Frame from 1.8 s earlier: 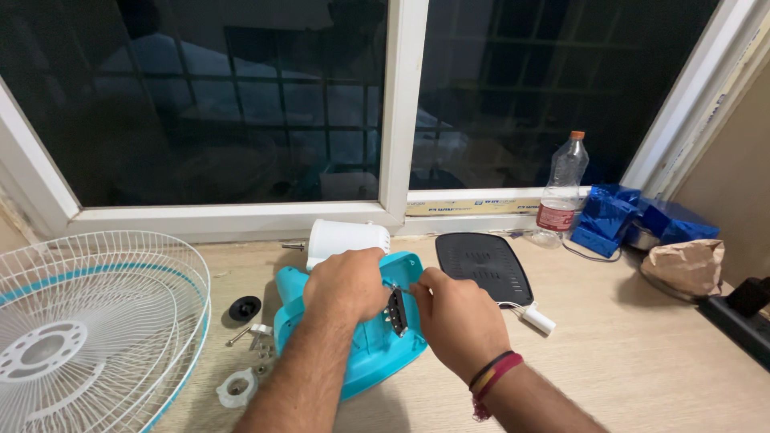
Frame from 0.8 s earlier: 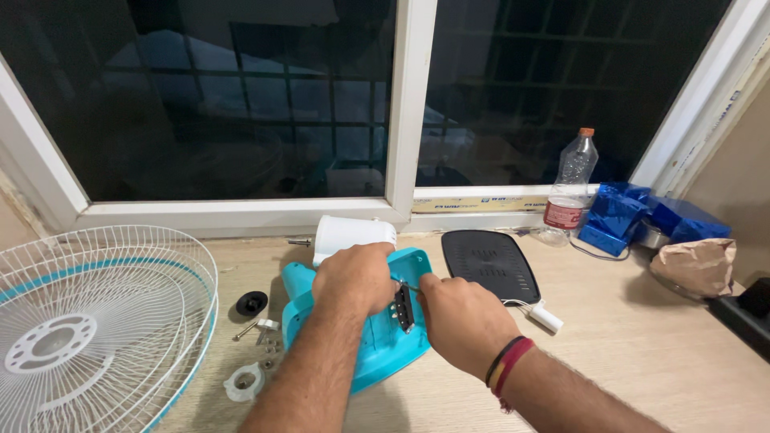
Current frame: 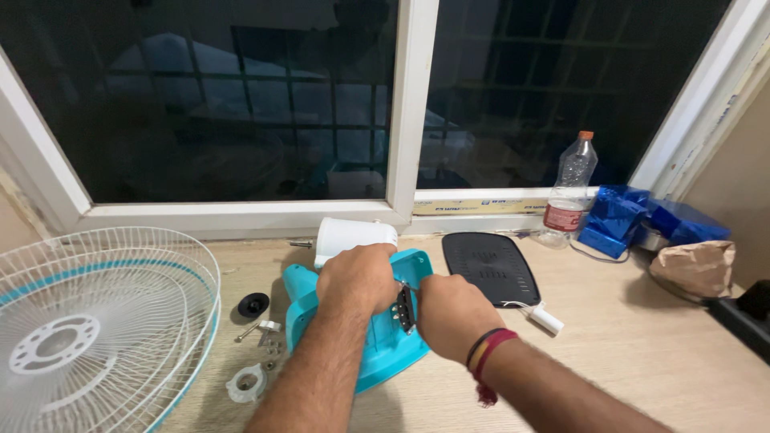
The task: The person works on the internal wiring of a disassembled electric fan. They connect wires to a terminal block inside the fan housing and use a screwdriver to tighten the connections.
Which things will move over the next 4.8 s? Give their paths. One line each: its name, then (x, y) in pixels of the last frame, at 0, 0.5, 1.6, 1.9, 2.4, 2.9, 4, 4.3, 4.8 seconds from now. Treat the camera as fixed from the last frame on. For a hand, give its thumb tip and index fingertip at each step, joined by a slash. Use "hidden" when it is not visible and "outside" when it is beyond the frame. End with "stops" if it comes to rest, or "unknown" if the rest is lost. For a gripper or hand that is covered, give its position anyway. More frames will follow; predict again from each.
teal fan base housing with white motor: (375, 327) (378, 325) (369, 313) (367, 311) (366, 312) (360, 311) (359, 306) (363, 309) (362, 313)
green screwdriver: (413, 289) (497, 342) (493, 361) stops
left hand: (396, 289)/(392, 258) (405, 287)/(394, 253) (343, 352)/(299, 319) (340, 359)/(316, 328) (335, 366)/(316, 330) (327, 365)/(309, 338) (328, 353)/(333, 350) (324, 351)/(330, 344) (318, 347)/(323, 344)
right hand: (425, 304)/(431, 310) (484, 343)/(478, 331) (534, 334)/(529, 325) (538, 342)/(527, 331) (482, 350)/(483, 339) (418, 363)/(411, 353) (336, 362)/(347, 351) (372, 359)/(369, 348) (425, 331)/(419, 324)

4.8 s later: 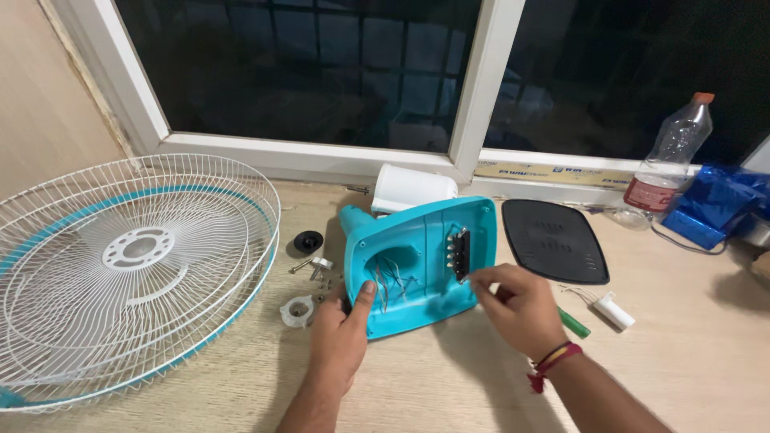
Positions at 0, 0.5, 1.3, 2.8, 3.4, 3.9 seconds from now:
white cylindrical capacitor with wires: (614, 313) (614, 313) hidden (431, 307) (427, 305) (452, 301)
left hand: (370, 283)/(373, 283) (378, 283)/(356, 269) (381, 292)/(356, 267) (410, 344)/(413, 298) (338, 304)/(331, 297) (313, 296)/(320, 282)
right hand: (477, 286)/(471, 278) (542, 286)/(544, 266) (545, 277)/(547, 264) (429, 313)/(427, 289) (423, 307)/(430, 288) (451, 304)/(456, 284)

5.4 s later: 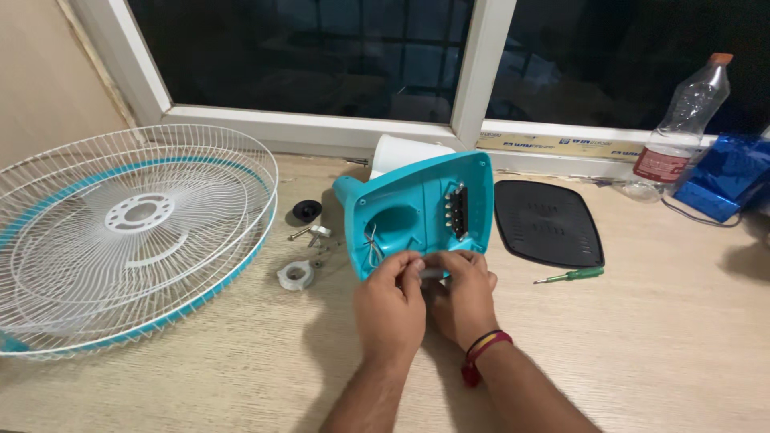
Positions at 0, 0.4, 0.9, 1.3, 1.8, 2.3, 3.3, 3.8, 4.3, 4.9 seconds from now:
white cylindrical capacitor with wires: (431, 272) (427, 270) (422, 269) (406, 275) (412, 267) (418, 253) (399, 249) (394, 248) (389, 246) (386, 248)
small metal screw: hidden hidden hidden hidden hidden hidden (411, 248) (405, 245) (401, 243) (397, 239)
left hand: (415, 262)/(416, 259) (416, 262)/(415, 263) (397, 271)/(397, 252) (395, 282)/(394, 267) (406, 271)/(403, 259) (406, 259)/(401, 236) (403, 254)/(396, 242) (397, 251)/(393, 238) (394, 252)/(389, 239) (389, 255)/(382, 236)
right hand: (428, 284)/(424, 267) (427, 281)/(425, 267) (437, 262)/(439, 261) (424, 282)/(418, 265) (426, 271)/(424, 258) (427, 268)/(428, 264) (420, 253)/(425, 239) (413, 247)/(422, 234) (408, 246)/(417, 234) (401, 243)/(412, 235)

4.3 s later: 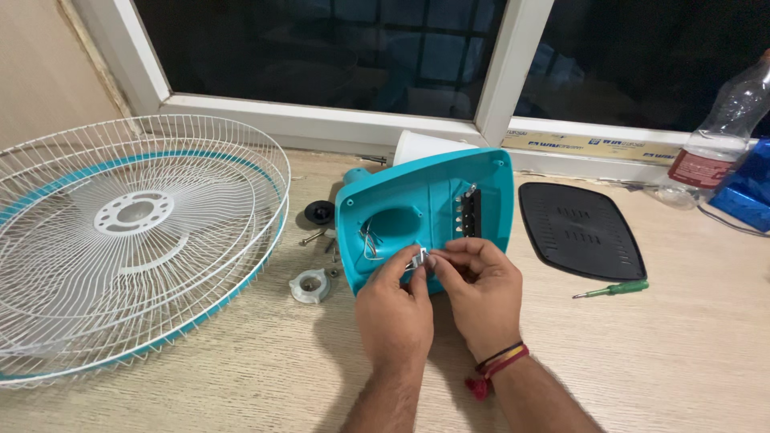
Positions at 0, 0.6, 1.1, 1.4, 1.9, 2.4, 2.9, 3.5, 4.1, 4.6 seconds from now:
left hand: (422, 266)/(416, 250) (416, 268)/(408, 247) (420, 271)/(407, 233) (421, 272)/(412, 237) (417, 255)/(417, 270) (417, 273)/(404, 251) (421, 273)/(402, 253) (418, 269)/(422, 268) stops
right hand: (437, 259)/(446, 245) (429, 255)/(441, 246) (431, 255)/(443, 244) (431, 256)/(445, 244) (426, 268)/(439, 254) (430, 266)/(445, 247) (435, 270)/(450, 246) (432, 273)/(448, 246) (429, 273)/(446, 251) (431, 271)/(430, 260)

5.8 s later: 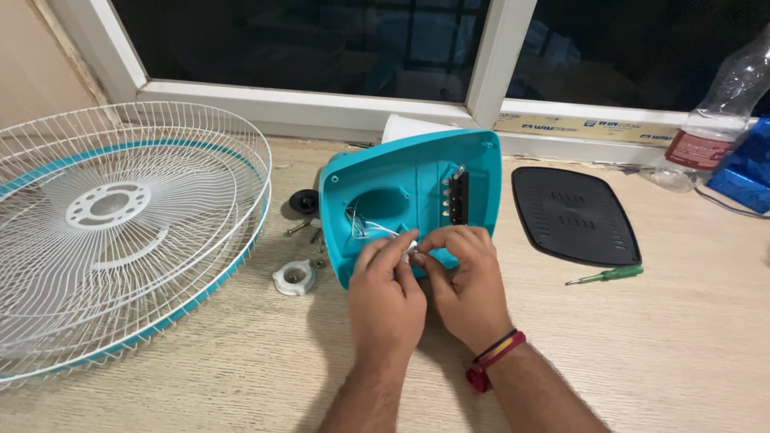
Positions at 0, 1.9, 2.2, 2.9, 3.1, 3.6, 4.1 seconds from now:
white cylindrical capacitor with wires: (411, 250) (448, 279) (443, 279) (420, 254) (424, 257) (424, 256) (404, 248)
left hand: (402, 257)/(412, 234) (438, 265)/(433, 261) (433, 267)/(429, 263) (412, 251)/(410, 243) (418, 254)/(416, 245) (412, 255)/(403, 234) (401, 255)/(392, 211)

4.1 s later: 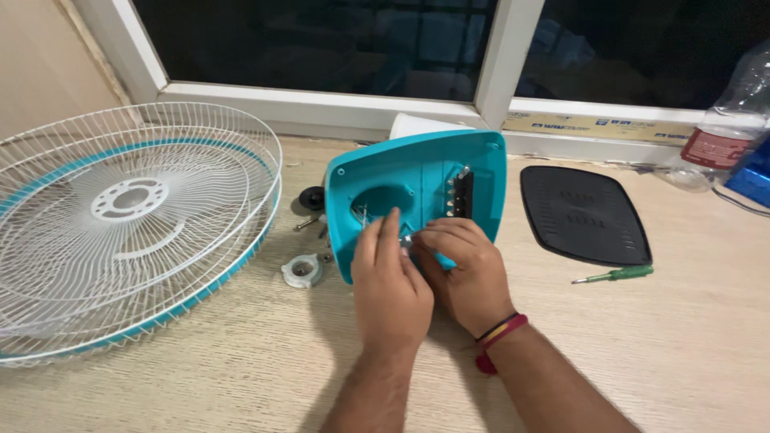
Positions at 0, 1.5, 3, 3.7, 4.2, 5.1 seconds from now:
small metal screw: hidden hidden (415, 249) (414, 233) (409, 232) hidden
left hand: (403, 251)/(394, 207) (398, 263)/(380, 208) (393, 262)/(395, 215) (403, 264)/(397, 220) (401, 265)/(400, 224) (398, 247)/(404, 222)
right hand: (418, 252)/(417, 236) (415, 243)/(409, 234) (423, 256)/(418, 246) (422, 241)/(418, 232) stops

